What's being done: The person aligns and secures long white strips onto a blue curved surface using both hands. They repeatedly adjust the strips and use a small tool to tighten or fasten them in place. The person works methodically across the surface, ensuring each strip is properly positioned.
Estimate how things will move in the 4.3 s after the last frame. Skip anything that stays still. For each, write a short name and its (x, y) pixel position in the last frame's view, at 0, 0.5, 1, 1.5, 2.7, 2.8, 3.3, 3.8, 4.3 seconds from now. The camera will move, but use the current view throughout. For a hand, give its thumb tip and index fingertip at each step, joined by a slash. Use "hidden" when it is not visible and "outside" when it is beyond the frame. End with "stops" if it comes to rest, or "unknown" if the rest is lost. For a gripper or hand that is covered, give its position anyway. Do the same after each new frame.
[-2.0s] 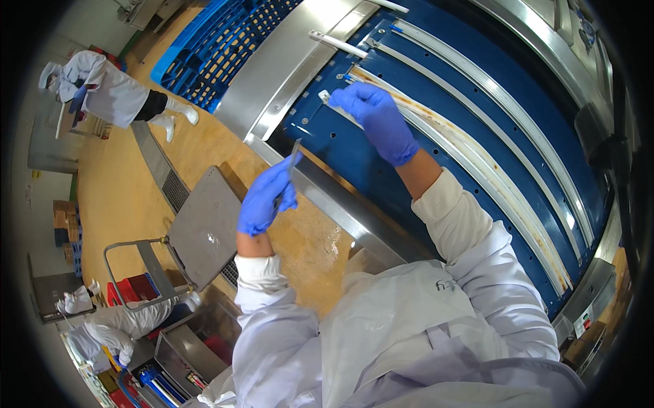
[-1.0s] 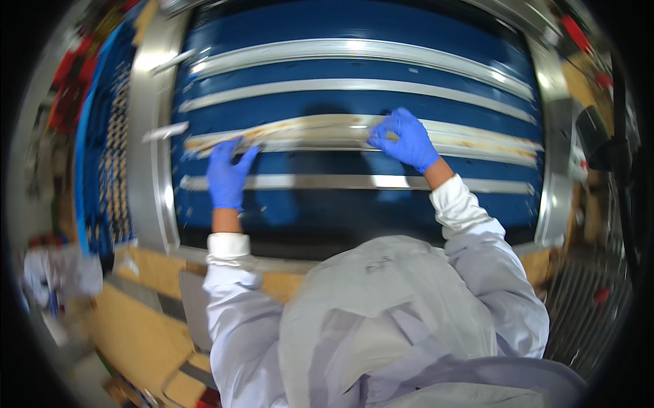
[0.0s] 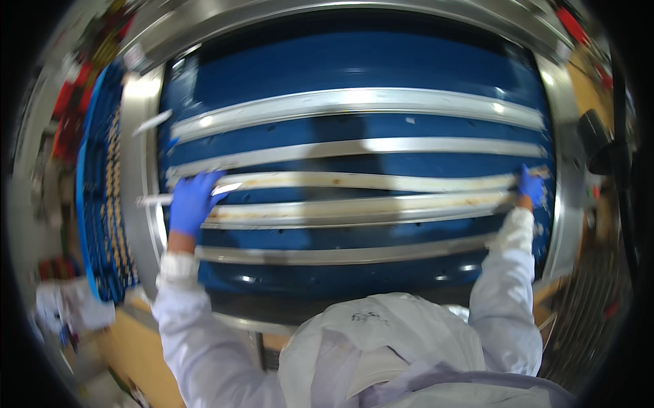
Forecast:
long stained white strip: (378, 182) (378, 117) (366, 86) (374, 110) (367, 112) (371, 113) (357, 102) (362, 99) (365, 98)
small thin metal hand tool: (223, 190) (206, 130) (202, 132) hidden hidden hidden hidden (175, 136) (177, 136)
left hand: (223, 192)/(220, 174) (195, 132)/(204, 110) (196, 135)/(199, 121) (199, 139)/(194, 125) (190, 140)/(185, 127) (191, 138)/(187, 125) (199, 130)/(193, 119) (181, 134)/(171, 131) (182, 131)/(177, 132)
right hand: (522, 165)/(543, 179) (550, 131)/(550, 124) (536, 107)/(537, 113) (551, 104)/(548, 101) (403, 123)/(407, 85) (394, 125)/(396, 88) (357, 113)/(354, 83) (295, 109)/(289, 90) (301, 109)/(295, 93)

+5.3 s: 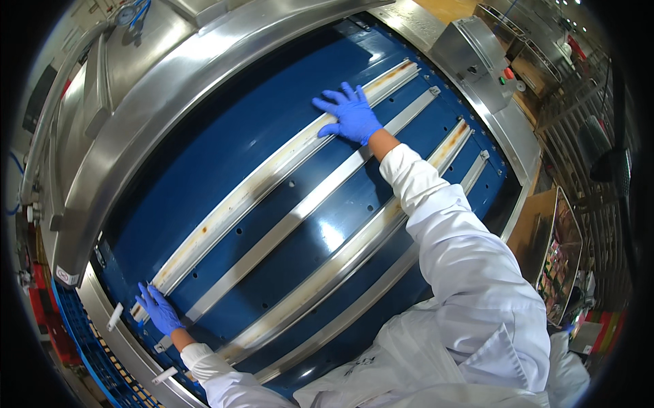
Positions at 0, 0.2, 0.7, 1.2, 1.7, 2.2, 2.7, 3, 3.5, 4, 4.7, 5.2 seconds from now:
long stained white strip: (255, 180) (277, 165) (254, 183) (259, 179) (240, 204) (218, 217) (199, 236) (199, 234) (199, 234) (199, 233) (202, 230) (199, 235)
small thin metal hand tool: hidden hidden hidden (230, 353) (296, 390) (191, 386) (140, 329) (142, 320) (141, 316) (138, 318) (140, 318) (142, 314)
left hand: (151, 287)/(139, 282) (151, 288)/(139, 282) (148, 293)/(136, 288) (207, 360)/(216, 349) (306, 397)/(292, 385) (209, 398)/(196, 385) (142, 337)/(140, 329) (140, 327)/(139, 321) (138, 325)/(138, 321) stops
right hand: (318, 135)/(316, 99) (347, 112)/(348, 77) (379, 68)/(397, 57) (365, 60)/(390, 51) (199, 266)/(182, 241) (161, 310)/(148, 298) (153, 309)/(140, 303) (151, 311)/(139, 303) (149, 313)/(139, 306) (149, 313)/(140, 307) (150, 313)/(139, 306) (154, 310)/(142, 300)

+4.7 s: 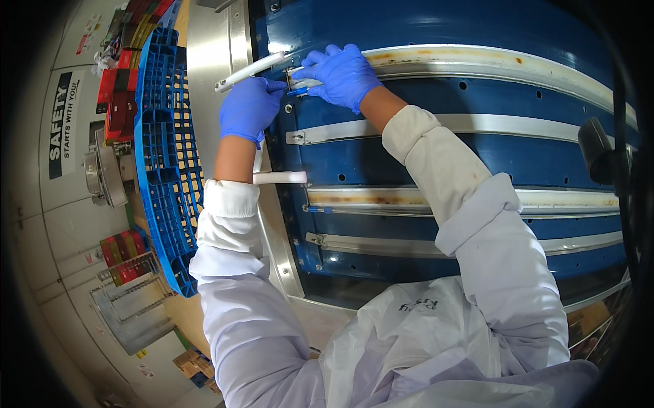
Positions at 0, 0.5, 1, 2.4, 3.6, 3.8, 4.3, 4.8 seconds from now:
small thin metal hand tool: (289, 88) (298, 84) (302, 83) (319, 79) (320, 78) (321, 77) (326, 71) (341, 66)
left hand: (281, 91)/(279, 90) (285, 90)/(282, 84) (294, 85)/(289, 85) (307, 83)/(305, 78) (313, 80)/(309, 77) (311, 79)/(307, 76) (321, 78)/(321, 73) (334, 74)/(333, 69)
right hand: (311, 89)/(297, 74) (326, 87)/(314, 68) (325, 87)/(312, 68) (329, 88)/(315, 62) (398, 75)/(383, 43) stops

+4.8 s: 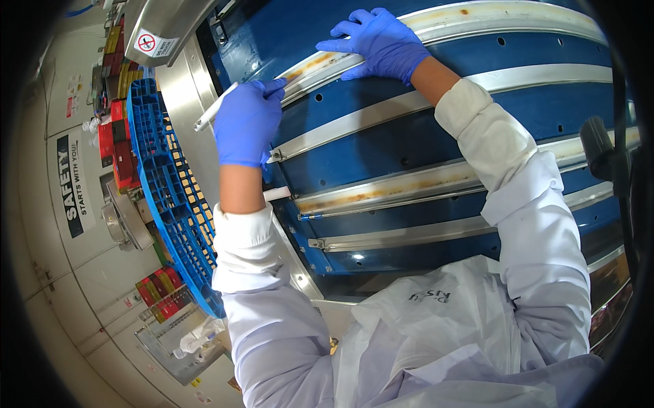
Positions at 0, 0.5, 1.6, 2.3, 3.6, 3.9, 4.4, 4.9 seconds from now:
long stained white strip: (434, 17) (433, 19) (432, 18) (427, 22) (489, 10) stops
small thin metal hand tool: (289, 82) (302, 78) (307, 65) (313, 73) (329, 58) (343, 55) (332, 56) (348, 51)
left hand: (284, 91)/(283, 87) (295, 85)/(294, 81) (301, 72)/(300, 69) (303, 78)/(300, 74) (326, 64)/(323, 62) (332, 59)/(329, 58) (326, 63)/(324, 59) (339, 57)/(334, 55)
right hand: (346, 73)/(323, 44) (344, 73)/(322, 43) (346, 73)/(314, 25) (420, 48)/(406, 7) stops

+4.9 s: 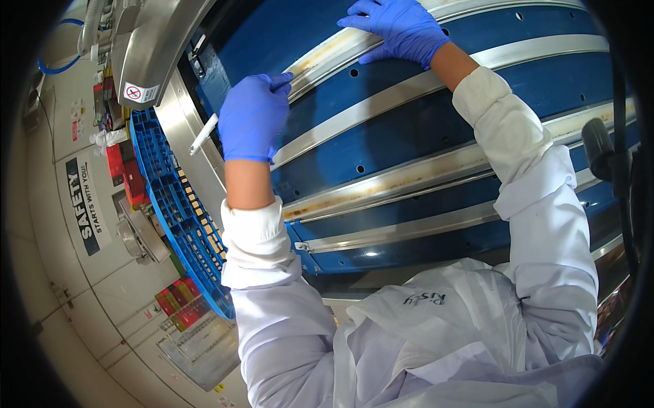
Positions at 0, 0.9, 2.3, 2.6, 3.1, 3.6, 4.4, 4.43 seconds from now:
long stained white strip: (433, 4) (345, 40) (337, 47) (335, 49) (335, 48) (427, 8) outside outside
small thin metal hand tool: (296, 75) (309, 64) (316, 65) (311, 67) (296, 78) (292, 80) (313, 252) (319, 252)
left hand: (287, 84)/(286, 81) (302, 74)/(299, 70) (302, 73)/(299, 70) (296, 76)/(297, 72) (285, 86)/(286, 81) (283, 93)/(283, 84) (315, 273)/(306, 255) (319, 274)/(312, 256)
right hand: (364, 58)/(348, 23) (362, 58)/(348, 23) (360, 52)/(336, 30) (359, 48)/(336, 32) (360, 38)/(337, 32) (357, 44)/(337, 29) (376, 129)/(352, 81) (381, 151)/(359, 107)

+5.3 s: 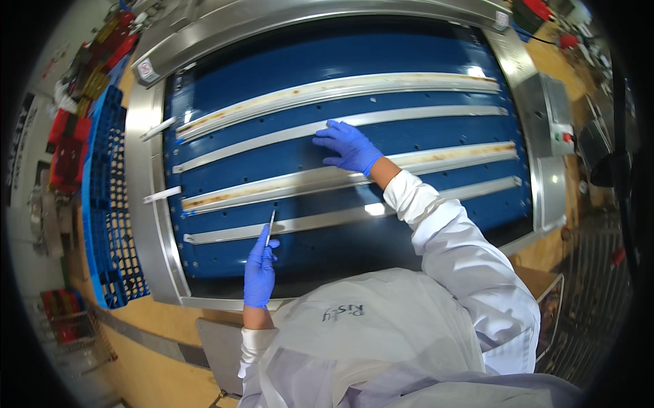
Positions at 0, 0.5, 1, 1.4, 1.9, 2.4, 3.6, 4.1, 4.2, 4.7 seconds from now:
long stained white strip: (337, 84) (342, 95) (343, 94) stops
small thin metal hand tool: (270, 226) (246, 151) (252, 111) (251, 110) (255, 108) (255, 103) (272, 103) (277, 101) (276, 104) (232, 118)
left hand: (268, 249)/(266, 227) (237, 168)/(235, 156) (245, 114)/(244, 113) (243, 114)/(241, 112) (249, 109)/(246, 109) (249, 106)/(246, 109) (264, 106)/(262, 106) (272, 103)/(270, 104) (269, 105)/(265, 107) (226, 120)/(225, 119)
right hand: (324, 161)/(314, 140) (284, 104)/(276, 93) (279, 115)/(269, 97) (279, 117)/(269, 98) (279, 118)/(269, 97) (280, 116)/(269, 97) (279, 115)/(271, 83) stops

